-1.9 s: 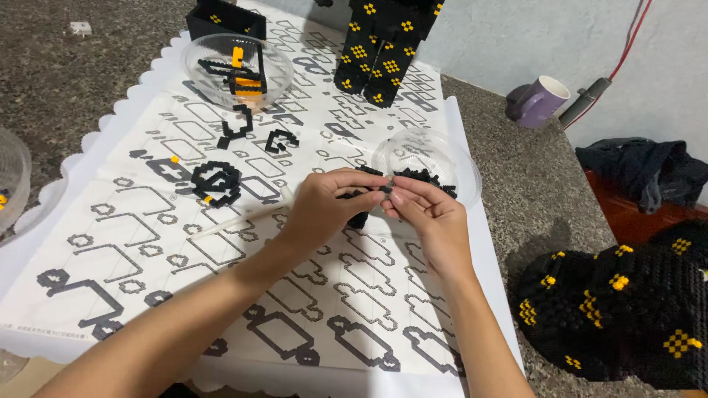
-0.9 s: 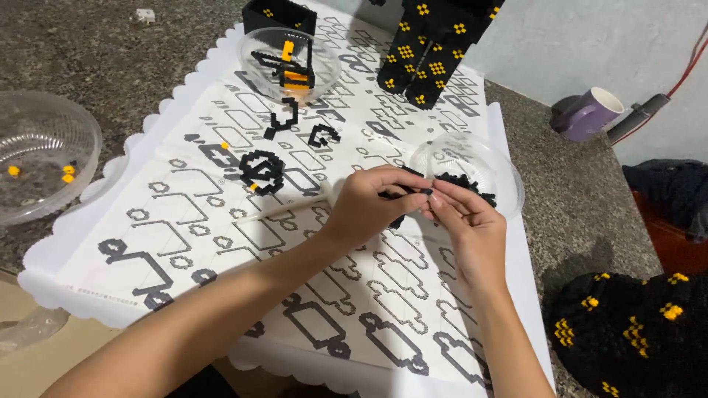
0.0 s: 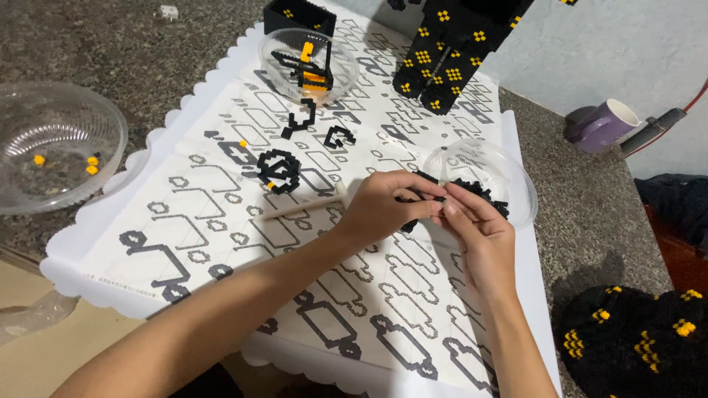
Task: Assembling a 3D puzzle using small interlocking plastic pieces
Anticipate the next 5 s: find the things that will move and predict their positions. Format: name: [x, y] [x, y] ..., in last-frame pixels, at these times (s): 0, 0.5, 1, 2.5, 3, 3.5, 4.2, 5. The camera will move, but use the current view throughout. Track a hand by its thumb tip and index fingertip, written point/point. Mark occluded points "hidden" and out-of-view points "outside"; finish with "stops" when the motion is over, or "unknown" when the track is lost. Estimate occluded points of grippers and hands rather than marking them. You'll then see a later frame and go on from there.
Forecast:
small black brick assembly: [431, 198] [391, 246] [385, 250] [374, 256] [375, 259] [375, 261] [380, 258] [394, 232]
small white plastic hammer: [312, 205] [370, 193] [366, 208] [383, 242] [384, 241] [399, 233] [396, 231] [306, 225]
left hand: [439, 212]/[442, 196] [368, 199]/[362, 189] [349, 203]/[349, 204] [374, 245]/[379, 252] [378, 240]/[384, 251] [393, 230]/[397, 237] [391, 235]/[395, 234] [377, 231]/[384, 220]
right hand: [448, 208]/[452, 189] [413, 244]/[408, 233] [389, 258]/[392, 228] [380, 261]/[381, 220] [385, 269]/[385, 223] [386, 269]/[385, 223] [386, 269]/[386, 227] [394, 260]/[399, 212]

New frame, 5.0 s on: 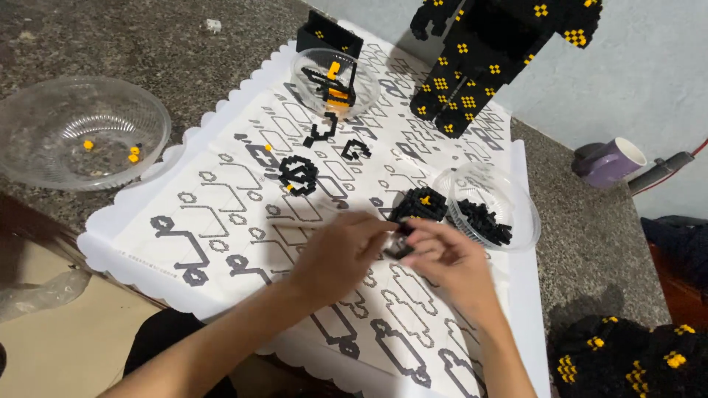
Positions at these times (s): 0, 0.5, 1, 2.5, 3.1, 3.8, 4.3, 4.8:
small black brick assembly: [400, 241] [462, 215] [456, 217] [456, 219] [440, 208] [441, 217] [444, 218] [447, 221]
clear plastic bowl of black bricks: [488, 208] [488, 208] [488, 208] [488, 208] [488, 208] [505, 217] [510, 221] [505, 216]
left hand: [385, 237]/[392, 229] [457, 228]/[462, 214] [451, 229]/[453, 215] [457, 233]/[458, 220] [449, 217]/[449, 211] [446, 223]/[449, 217] [447, 226]/[449, 221] [447, 229]/[449, 224]
right hand: [398, 267]/[407, 223] [473, 227]/[495, 199] [468, 226]/[484, 202] [476, 225]/[481, 209] [498, 225]/[501, 216] [471, 236]/[478, 227] [489, 226]/[491, 219] [480, 228]/[491, 223]

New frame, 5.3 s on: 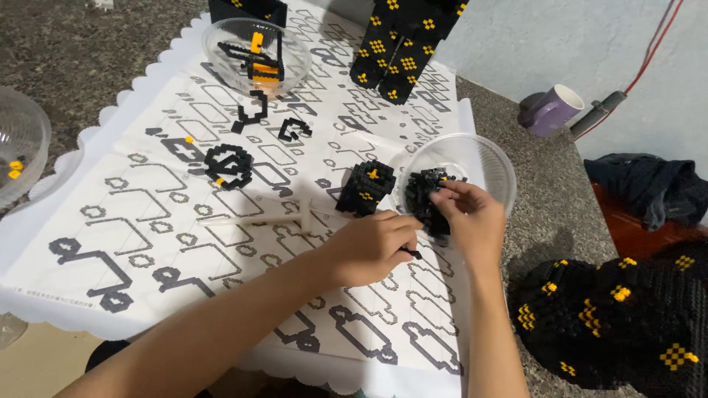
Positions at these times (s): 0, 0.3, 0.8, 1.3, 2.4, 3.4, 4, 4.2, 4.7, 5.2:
small black brick assembly: [412, 252] [412, 249] [410, 246] [410, 246] [399, 208] [399, 199] [400, 199] [404, 197] stops
tiny black brick: hidden hidden hidden hidden [433, 174] [442, 189] [424, 185] stops
left hand: [410, 253]/[409, 249] [409, 252]/[408, 247] [407, 250]/[406, 243] [409, 250]/[405, 243] [404, 213]/[408, 202] [406, 203]/[407, 191] [404, 201]/[408, 189] [404, 202]/[409, 189] [404, 209]/[409, 200] [403, 206]/[409, 198]
right hand: [432, 198]/[443, 184] [446, 184]/[448, 165] [440, 183]/[426, 174] [430, 191]/[420, 187] [440, 180]/[445, 181] [445, 187]/[449, 175] [433, 184]/[431, 177] [429, 185]/[431, 177] stops

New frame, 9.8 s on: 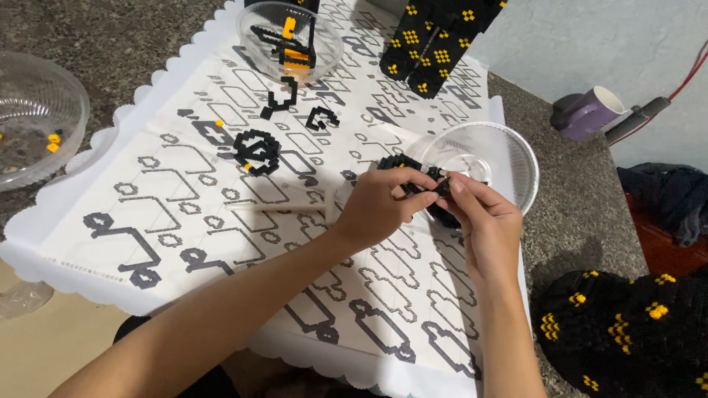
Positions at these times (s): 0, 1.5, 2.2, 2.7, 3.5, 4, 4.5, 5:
small black brick assembly: [436, 189] [438, 190] [436, 191] [434, 189] [348, 266] [347, 261] [347, 258] [344, 264]
small white plastic hammer: [288, 208] [288, 208] [288, 208] [288, 208] [313, 212] [357, 221] [359, 221] [355, 240]
left hand: [432, 196]/[436, 188] [432, 196]/[436, 188] [428, 198]/[431, 190] [425, 198]/[431, 190] [315, 226]/[309, 215] [347, 226]/[351, 214] [355, 225]/[353, 225] [349, 247]/[355, 241]
right hand: [457, 185]/[454, 177] [458, 185]/[454, 178] [453, 185]/[449, 179] [452, 186]/[449, 178] [356, 259]/[356, 241] [342, 279]/[352, 216] [344, 281]/[353, 221] [342, 275]/[353, 210]

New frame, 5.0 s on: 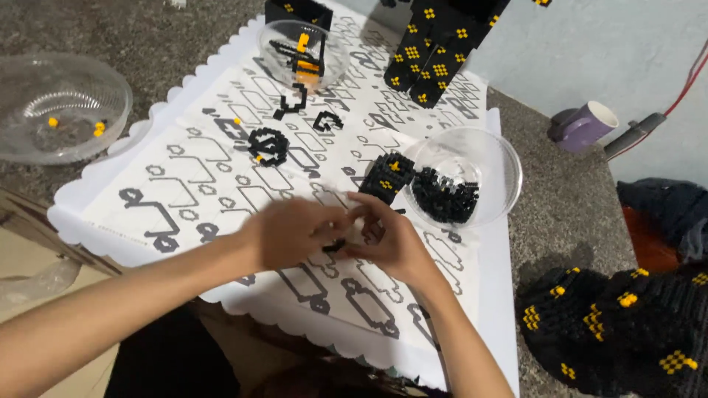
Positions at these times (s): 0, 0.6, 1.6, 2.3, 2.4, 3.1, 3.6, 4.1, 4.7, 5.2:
small black brick assembly: [334, 245] [331, 244] [422, 180] [418, 175] [418, 176] [405, 157] [393, 161] [404, 164] [407, 170] [402, 160]
small white plastic hammer: [345, 224] [337, 218] hidden hidden hidden [281, 200] stops
short black brick strip: hidden [397, 213] [397, 213] [397, 213] [397, 213] [397, 213] [424, 187] [428, 181] stops
left hand: [338, 228]/[345, 225] [334, 226]/[327, 232] [429, 174]/[434, 157] [415, 176]/[421, 162] [418, 176]/[423, 163] [410, 162]/[412, 150] [408, 160]/[419, 152] [414, 179]/[419, 156] [415, 184]/[426, 150] [414, 177]/[425, 146]
right hand: [332, 254]/[345, 200] [328, 258]/[336, 222] [404, 196]/[450, 149] [409, 193]/[433, 165] [409, 193]/[432, 164] [398, 220]/[405, 194] [421, 196]/[427, 180] [432, 187]/[432, 174] [435, 188]/[440, 173] [436, 187]/[437, 168]

